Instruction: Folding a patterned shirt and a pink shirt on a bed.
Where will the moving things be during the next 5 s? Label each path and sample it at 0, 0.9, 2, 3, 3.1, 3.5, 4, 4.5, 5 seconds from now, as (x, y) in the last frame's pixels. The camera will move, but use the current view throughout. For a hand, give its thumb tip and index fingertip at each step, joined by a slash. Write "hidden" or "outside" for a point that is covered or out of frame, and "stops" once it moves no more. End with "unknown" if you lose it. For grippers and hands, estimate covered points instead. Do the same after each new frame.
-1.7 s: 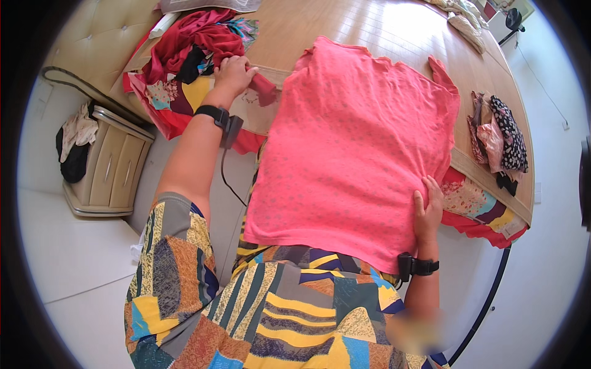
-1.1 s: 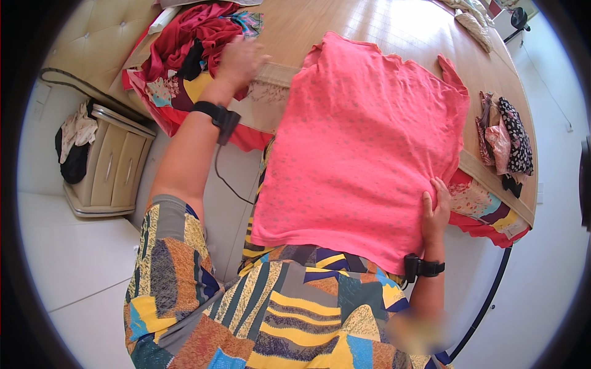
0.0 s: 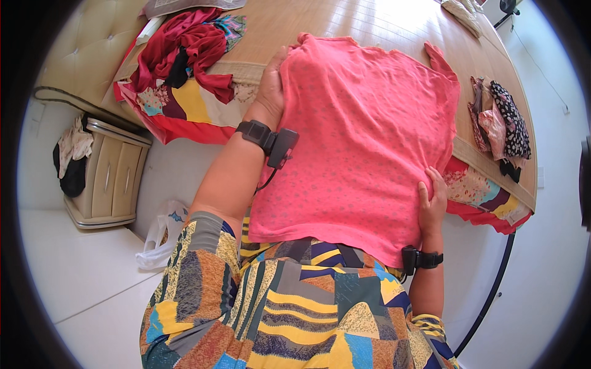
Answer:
pink long-sleeve shirt: (354, 145) (353, 142) (351, 150) (352, 155) (352, 156) (352, 155) (354, 152) (363, 130) (360, 151)
left hand: (288, 49)/(301, 48) outside (295, 78)/(290, 58) (266, 68)/(262, 65) (267, 69)/(262, 65) (267, 68)/(263, 65) (268, 63)/(266, 60) (278, 32)/(270, 19) (315, 106)/(312, 80)
right hand: (422, 183)/(429, 171) (420, 184)/(428, 171) (443, 154)/(447, 143) (428, 77)/(428, 72) (431, 79)/(431, 73) (448, 99)/(449, 89) (458, 116)/(459, 111) (484, 93)/(489, 91) (464, 142)/(468, 134)

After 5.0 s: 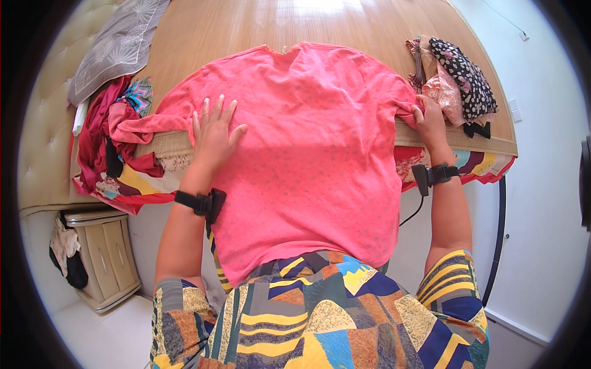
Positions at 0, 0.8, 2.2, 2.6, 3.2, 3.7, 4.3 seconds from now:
pink long-sleeve shirt: (307, 148) (307, 147) (292, 153) (289, 152) (291, 152) stops
right hand: (414, 107)/(418, 97) (449, 90)/(450, 87) (466, 87)/(465, 76) (323, 135)/(313, 111) (343, 97)/(343, 79) (369, 92)/(367, 84) (389, 66)/(390, 67)

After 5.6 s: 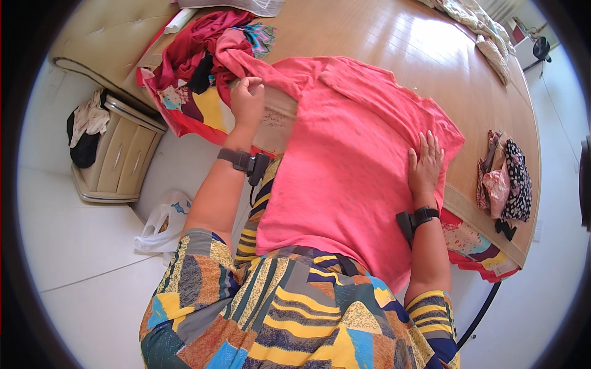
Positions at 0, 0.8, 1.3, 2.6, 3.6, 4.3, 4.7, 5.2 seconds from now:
pink long-sleeve shirt: (351, 161) (348, 158) (349, 160) (358, 169) (359, 171) (361, 172) (361, 170) (367, 171)
left hand: (262, 86)/(259, 81) (279, 59)/(279, 58) (243, 44)/(250, 40) (199, 36)/(197, 30) (367, 164)/(390, 149) (350, 109)/(355, 89) (325, 90)/(327, 73) (343, 108)/(347, 85)
right hand: (412, 150)/(423, 133) (415, 150)/(423, 133) (415, 152)/(423, 136) (415, 152)/(424, 138) (412, 152)/(421, 139) (441, 158)/(439, 149) (434, 151)/(438, 145) (462, 141)/(477, 134)

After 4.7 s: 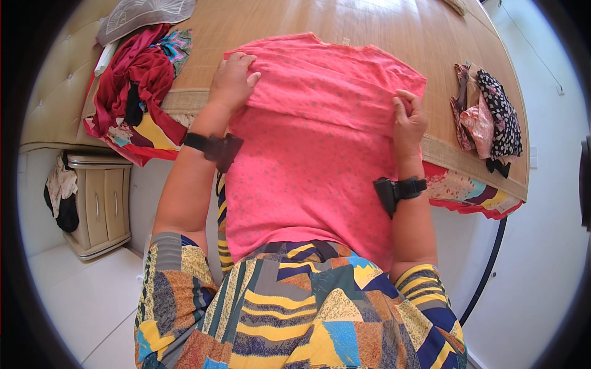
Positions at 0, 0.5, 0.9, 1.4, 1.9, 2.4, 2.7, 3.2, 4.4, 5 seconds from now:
pink long-sleeve shirt: (317, 143) (322, 141) (323, 142) (326, 149) (327, 152) (330, 146) (330, 154) (334, 158) (335, 100) (336, 96)
left hand: (254, 73)/(251, 56) (276, 86)/(273, 61) (283, 95)/(280, 67) (243, 143)/(244, 110) (247, 195)/(225, 165) (249, 210)/(242, 192) (227, 201)/(227, 185) (241, 231)/(246, 217) (179, 45)/(210, 32) (253, 98)/(241, 80)
right hand: (392, 99)/(395, 92) (421, 81)/(438, 68) (373, 99)/(383, 78) (400, 165)/(410, 139) (411, 211)/(411, 199) (402, 229)/(402, 221) (417, 230)/(412, 217) (440, 235)/(428, 213) (481, 97)/(466, 81) (415, 131)/(428, 124)

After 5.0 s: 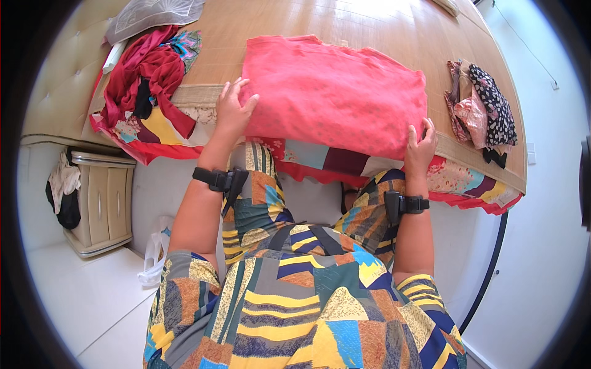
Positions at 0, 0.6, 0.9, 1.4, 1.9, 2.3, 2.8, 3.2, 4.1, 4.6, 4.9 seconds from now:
pink long-sleeve shirt: (334, 94) (337, 95) (337, 97) (335, 101) (334, 102) (335, 101) (330, 101) (288, 79) (285, 92) (282, 95) (294, 99)
left hand: (256, 97)/(245, 81) (269, 98)/(253, 79) (272, 99)/(255, 83) (274, 129)/(260, 111) (265, 124)/(269, 113) (265, 122)/(271, 109) (264, 128)/(266, 107) (261, 121)/(270, 106) (266, 121)/(274, 107) (277, 132)/(272, 109) (280, 133)/(265, 106)
right hand: (411, 126)/(424, 119) (405, 125)/(426, 118) (406, 128)/(423, 120) (415, 144)/(431, 138) (427, 146)/(422, 142) (415, 142)/(411, 136) (436, 123)/(433, 109) (282, 132)/(280, 112) (286, 114)/(291, 102) (283, 131)/(281, 113) (288, 70)/(278, 41)

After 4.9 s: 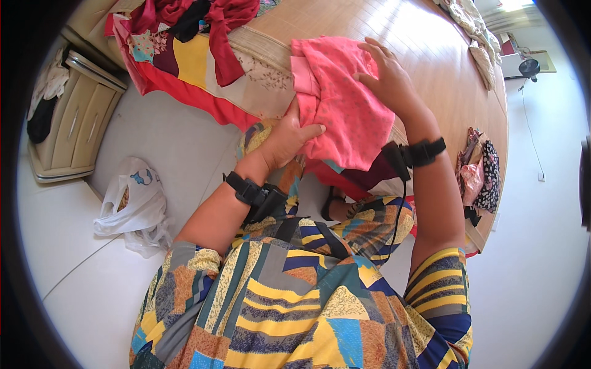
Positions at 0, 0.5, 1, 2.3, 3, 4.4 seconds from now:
pink long-sleeve shirt: (346, 101) (350, 106) (361, 107) (350, 142) (410, 84) (361, 102)
left hand: (324, 127)/(315, 93) (327, 134)/(319, 98) (330, 133)/(332, 111) (336, 141)/(340, 109) (392, 67)/(395, 32) (330, 120)/(345, 96)
right hand: (356, 74)/(362, 45) (354, 75)/(361, 54) (401, 60)/(406, 51) (390, 171)/(368, 155) (424, 131)/(438, 111) (351, 128)/(372, 103)

